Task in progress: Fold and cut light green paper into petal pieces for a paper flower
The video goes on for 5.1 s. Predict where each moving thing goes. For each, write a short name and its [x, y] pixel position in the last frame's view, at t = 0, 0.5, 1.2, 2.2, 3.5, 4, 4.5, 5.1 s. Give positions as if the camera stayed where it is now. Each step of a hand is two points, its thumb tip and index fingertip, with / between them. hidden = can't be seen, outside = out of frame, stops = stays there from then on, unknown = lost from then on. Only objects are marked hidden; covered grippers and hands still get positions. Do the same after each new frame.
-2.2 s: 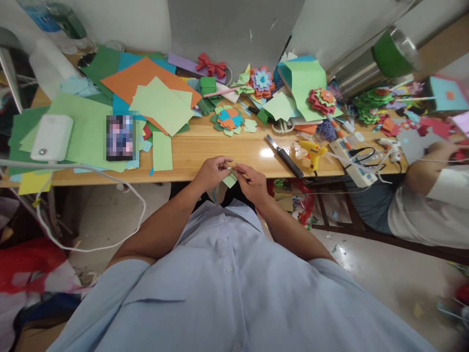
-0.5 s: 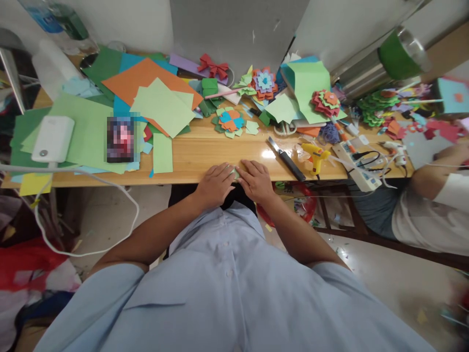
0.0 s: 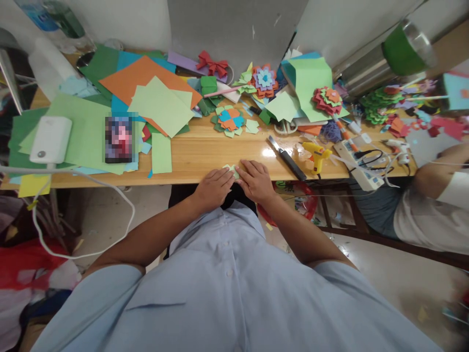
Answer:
left hand: [230, 189]/[235, 179] [225, 187]/[233, 178] [231, 190]/[236, 170] [231, 186]/[233, 167] [229, 183]/[234, 167] [225, 193]/[231, 174] [225, 194]/[230, 177] [230, 188]/[235, 170]

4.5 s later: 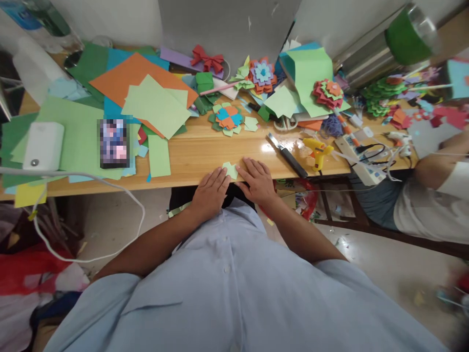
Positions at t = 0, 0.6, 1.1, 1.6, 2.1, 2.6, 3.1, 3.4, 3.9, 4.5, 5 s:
left hand: [226, 194]/[231, 177] [231, 188]/[235, 169] [228, 184]/[234, 168] [226, 186]/[232, 168] [221, 189]/[227, 171] [223, 181]/[223, 165] [225, 173]/[225, 163] [230, 178]/[229, 167] [227, 169]/[226, 167] [226, 159]/[224, 156] [227, 160]/[226, 160]
right hand: [237, 183]/[236, 167] [237, 183]/[236, 167] [236, 183]/[235, 166] [238, 182]/[237, 170] [238, 182]/[235, 173] [237, 183]/[231, 178] [242, 179]/[235, 173] [240, 183]/[233, 176] [237, 188]/[228, 182] [308, 175]/[306, 173] [313, 151]/[314, 157]

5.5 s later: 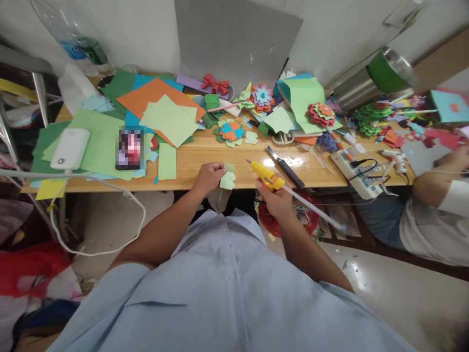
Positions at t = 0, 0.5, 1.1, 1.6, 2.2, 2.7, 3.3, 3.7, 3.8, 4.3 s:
yellow hot glue gun: [268, 177] [246, 180] [245, 179] [245, 179] [245, 180] [245, 179] [246, 180] stops
right hand: [257, 181]/[262, 181] [237, 184]/[244, 187] [235, 183]/[241, 186] [235, 183]/[239, 185] [235, 183]/[240, 185] [236, 183]/[241, 186] [235, 183]/[239, 184] [236, 183]/[239, 182] stops

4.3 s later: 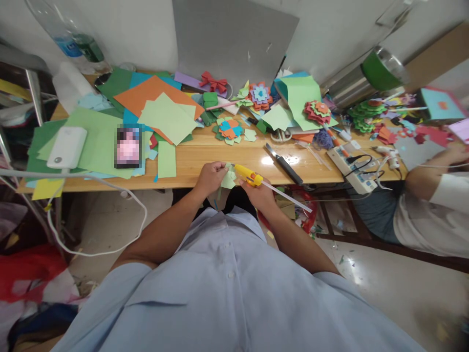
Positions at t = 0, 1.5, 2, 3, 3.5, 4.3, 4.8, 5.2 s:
yellow hot glue gun: [249, 176] [251, 178] [251, 178] [250, 180] [250, 180] [316, 156] [312, 156] [312, 158]
right hand: [239, 180]/[242, 180] [242, 182]/[247, 186] [242, 183]/[246, 185] [240, 185]/[243, 184] [241, 186]/[242, 184] [309, 159]/[310, 159] [307, 162]/[309, 163] [278, 174]/[279, 173]

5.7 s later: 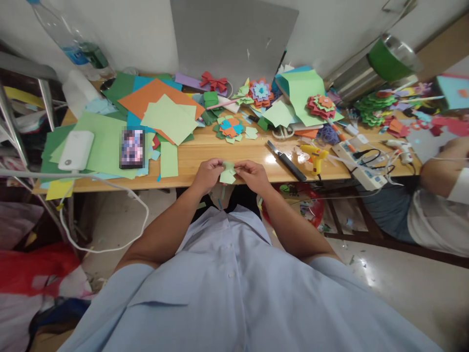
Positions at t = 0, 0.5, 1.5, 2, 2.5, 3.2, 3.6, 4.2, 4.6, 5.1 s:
small folded light green paper piece: [228, 173] [227, 176] [233, 179] [237, 176] [237, 178] [235, 177] stops
left hand: [226, 168]/[230, 165] [224, 173]/[229, 167] [227, 177]/[233, 167] [234, 184]/[238, 173] [234, 186]/[237, 173] [231, 188]/[235, 172] [232, 188]/[233, 169] [232, 188]/[235, 167] [230, 184]/[234, 168] [226, 183]/[232, 168]
right hand: [234, 170]/[234, 168] [236, 170]/[236, 169] [238, 172]/[243, 169] [238, 169]/[241, 167] [245, 177]/[238, 176] [238, 183]/[235, 171] [230, 189]/[235, 168] stops

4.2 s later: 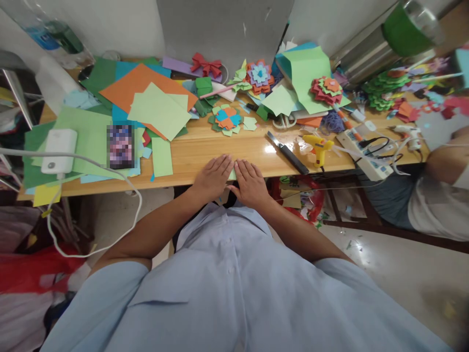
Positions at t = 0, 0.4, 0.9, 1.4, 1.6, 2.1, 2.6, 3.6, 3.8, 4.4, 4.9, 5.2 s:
right hand: [228, 187]/[233, 163] [229, 186]/[234, 163] [227, 186]/[231, 165] [227, 187]/[229, 167] [229, 187]/[229, 168] [233, 186]/[231, 168] [237, 185]/[232, 166] [242, 185]/[232, 166] stops

